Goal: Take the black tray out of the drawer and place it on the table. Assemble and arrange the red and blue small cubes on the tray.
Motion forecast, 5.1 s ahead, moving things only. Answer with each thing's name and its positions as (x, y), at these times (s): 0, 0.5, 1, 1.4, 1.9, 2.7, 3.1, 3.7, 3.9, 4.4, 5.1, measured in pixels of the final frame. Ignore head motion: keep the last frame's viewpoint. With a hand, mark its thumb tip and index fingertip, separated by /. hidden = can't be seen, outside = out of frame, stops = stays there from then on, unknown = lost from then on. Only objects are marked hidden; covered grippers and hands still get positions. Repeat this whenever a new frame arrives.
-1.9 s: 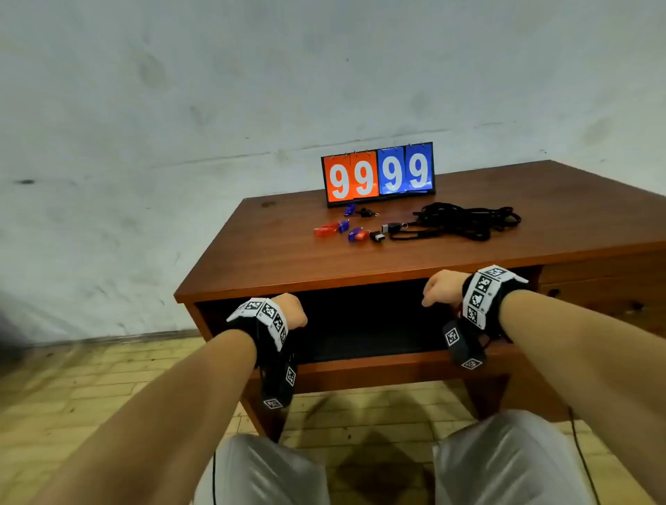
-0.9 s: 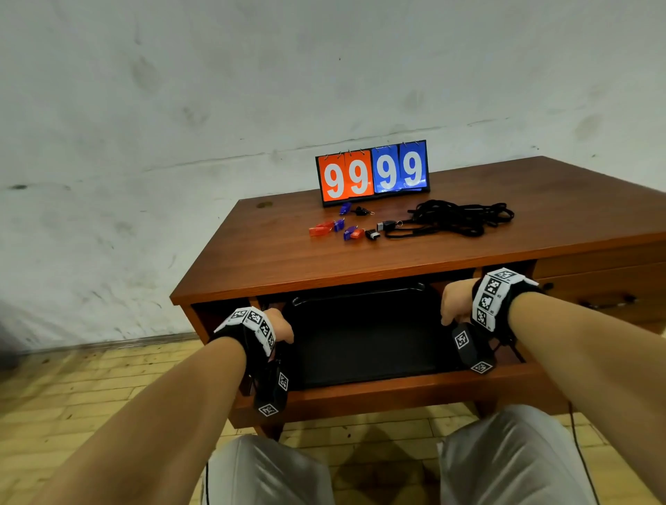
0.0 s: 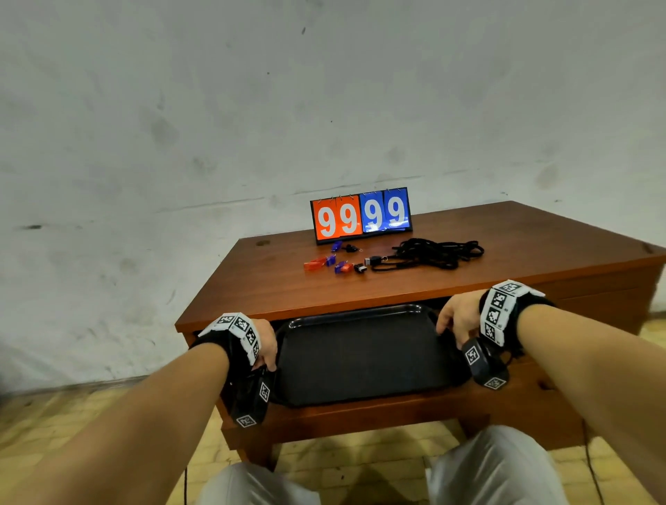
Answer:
black tray: (362, 354) (364, 324) (354, 301) (348, 287) (341, 277) stops
wooden sliding drawer: (375, 410) (375, 389) stops
left hand: (270, 369)/(263, 361) (271, 344)/(271, 336) (273, 314)/(273, 311) (275, 296)/(276, 297) (276, 281)/(279, 284) (286, 272)/(289, 270) (295, 256)/(300, 251) (302, 252)/(307, 249) (310, 254)/(317, 253) (310, 254)/(315, 254) (295, 258)/(297, 260)
right hand: (470, 348)/(442, 336) (464, 314)/(442, 304) (433, 290)/(417, 281) (407, 276)/(401, 269) (393, 271)/(393, 261) (366, 263)/(365, 248) (337, 254)/(335, 241) (323, 247)/(320, 237) (325, 246)/(322, 237) (326, 249)/(324, 240) (314, 249)/(313, 243)

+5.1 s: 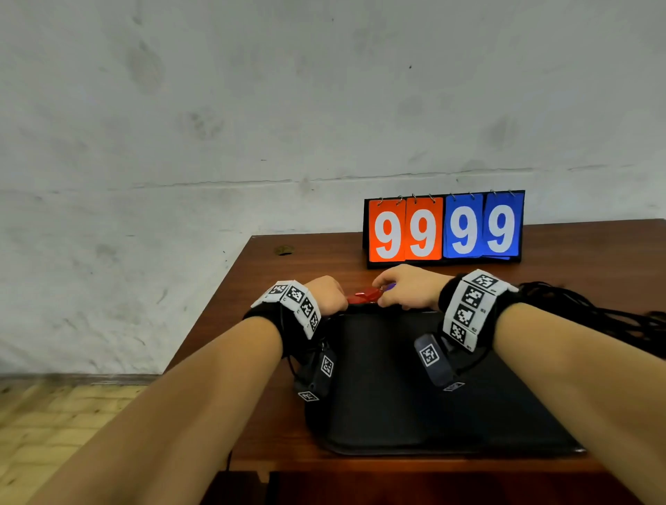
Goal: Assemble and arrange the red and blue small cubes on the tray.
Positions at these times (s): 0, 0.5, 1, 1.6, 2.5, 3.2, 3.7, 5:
small red plastic piece: (355, 300) (352, 296) (328, 290) (320, 295) (355, 302) (343, 314) (334, 318) (338, 324)
small red plastic piece: (370, 296) (361, 294) hidden hidden (362, 294) (371, 301) (362, 308) (360, 320)
left hand: (341, 308)/(344, 309) (344, 303)/(344, 308) (324, 289)/(318, 293) (309, 299)/(310, 292) (350, 305)/(356, 299) (346, 319)/(340, 309) (330, 327)/(335, 320) (337, 334)/(342, 318)
right hand: (377, 301)/(372, 283) (359, 292)/(365, 295) (357, 293)/(366, 300) (355, 297)/(374, 302) (373, 293)/(359, 301) (374, 296)/(359, 292) (373, 323)/(356, 305) (363, 336)/(348, 314)

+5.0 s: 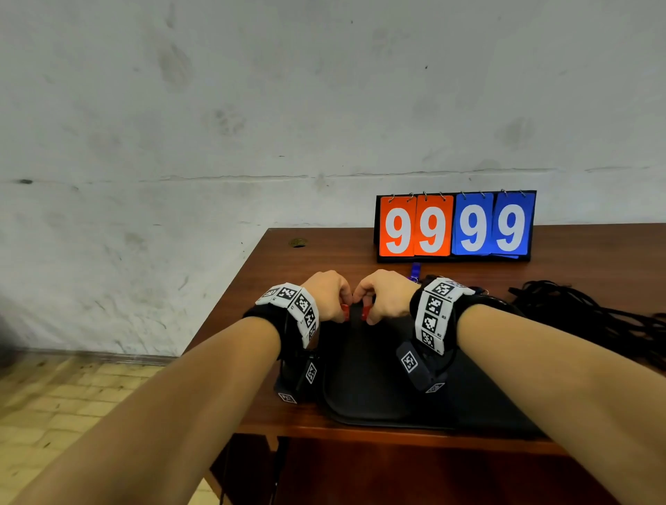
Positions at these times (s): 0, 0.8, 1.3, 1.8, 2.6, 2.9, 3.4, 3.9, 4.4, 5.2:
small blue plastic piece: hidden hidden hidden hidden hidden hidden (420, 285) (416, 283) (412, 282) (382, 276)
left hand: (344, 320)/(350, 306) (344, 322)/(347, 311) (341, 321)/(345, 311) (342, 316)/(344, 302) (441, 288)/(443, 285) (425, 287)/(431, 285) (406, 284)/(413, 283) (414, 288)/(421, 290) (408, 278)/(417, 276) (380, 284)/(384, 269)
right hand: (368, 323)/(355, 302) (362, 320)/(361, 303) (358, 324)/(353, 306) (360, 321)/(357, 300) (491, 288)/(482, 273) (495, 285)/(486, 272) (470, 282)/(462, 271) (472, 281)/(465, 272) (460, 273)/(452, 264) (431, 293)/(415, 284)

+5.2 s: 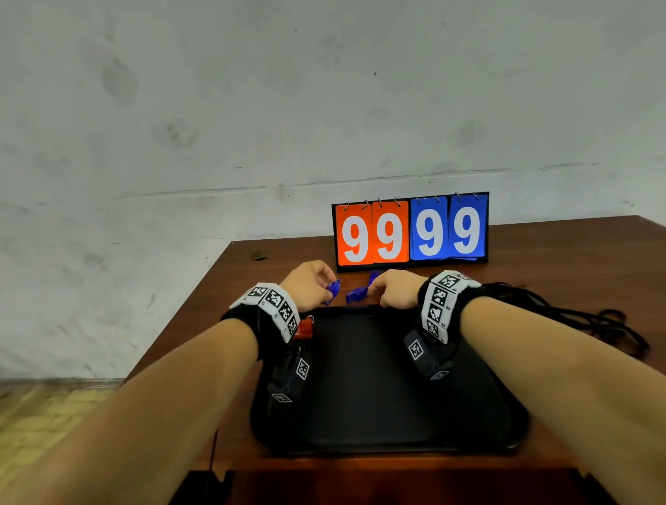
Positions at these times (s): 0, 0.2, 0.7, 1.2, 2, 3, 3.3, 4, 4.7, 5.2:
small red plastic piece: hidden hidden hidden (356, 305) (328, 315) (317, 305) (321, 309) (318, 324) (322, 330) (319, 331)
small blue plastic piece: (333, 288) (334, 289) (339, 281) (335, 280) (328, 279) (348, 305) (350, 303) (340, 323) (337, 330) (335, 327)
left hand: (331, 297)/(334, 281) (330, 295)/(336, 283) (336, 292)/(342, 278) (347, 299)/(355, 272) (341, 301)/(333, 291) (327, 311)/(322, 300) (322, 314)/(325, 305) (318, 333)/(321, 318) (322, 341)/(323, 327) (302, 333)/(307, 315)
right hand: (384, 303)/(369, 294) (380, 306)/(370, 298) (364, 280)/(354, 266) (337, 282)/(339, 272) (322, 287)/(319, 274) (345, 322)/(341, 302) (332, 316)/(340, 306) (333, 335)/(338, 320) (337, 342)/(336, 328) (331, 341)/(329, 315)

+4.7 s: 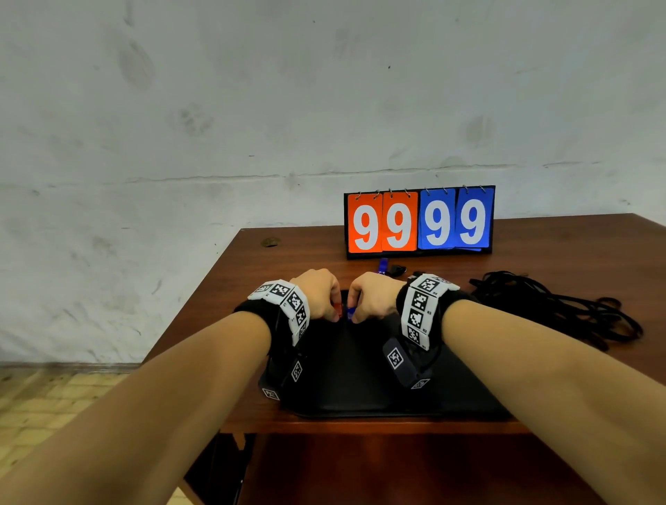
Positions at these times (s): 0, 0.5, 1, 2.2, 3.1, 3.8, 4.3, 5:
small blue plastic piece: hidden hidden hidden (377, 279) hidden (361, 263) (331, 261) (337, 261)
left hand: (337, 320)/(338, 307) (318, 312)/(322, 296) (315, 318)/(321, 303) (370, 282)/(370, 276) (380, 289)/(379, 281) (359, 266)/(366, 263) (334, 269)/(338, 264) (340, 266)/(335, 258)
right hand: (352, 321)/(350, 309) (347, 319)/(344, 296) (334, 318)/(333, 301) (398, 287)/(395, 266) (406, 272)/(399, 264) (389, 269)/(382, 260) (372, 272)/(369, 268) (379, 281)/(376, 281)

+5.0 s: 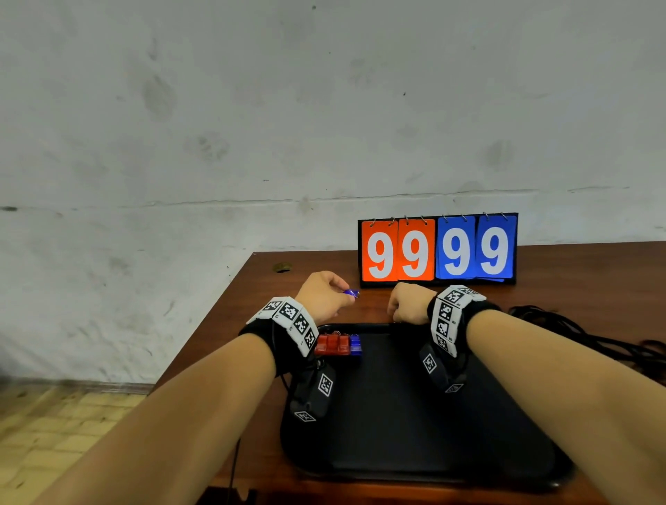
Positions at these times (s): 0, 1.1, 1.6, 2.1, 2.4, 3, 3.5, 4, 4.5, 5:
small blue plastic piece: (350, 294) (352, 299) (380, 305) (382, 311) (380, 314) (375, 325) (390, 319) (389, 319) (374, 337) (374, 344)
small blue plastic piece: hidden (369, 287) (393, 297) (402, 312) (395, 308) (404, 311) (401, 323) (398, 325) (395, 339) (390, 345)
left hand: (353, 299)/(348, 290) (350, 300)/(348, 285) (379, 304)/(379, 291) (378, 298)/(371, 300) (379, 304)/(376, 307) (374, 327)/(366, 321) (394, 327)/(394, 319) (387, 327)/(389, 319) (375, 352)/(373, 336) (373, 358)/(371, 337)
right hand: (395, 314)/(391, 313) (373, 303)/(366, 297) (398, 317)/(386, 282) (407, 327)/(397, 302) (400, 324)/(396, 311) (411, 329)/(404, 309) (402, 317)/(397, 316) (404, 324)/(396, 315) (401, 355)/(388, 324) (398, 361)/(384, 335)

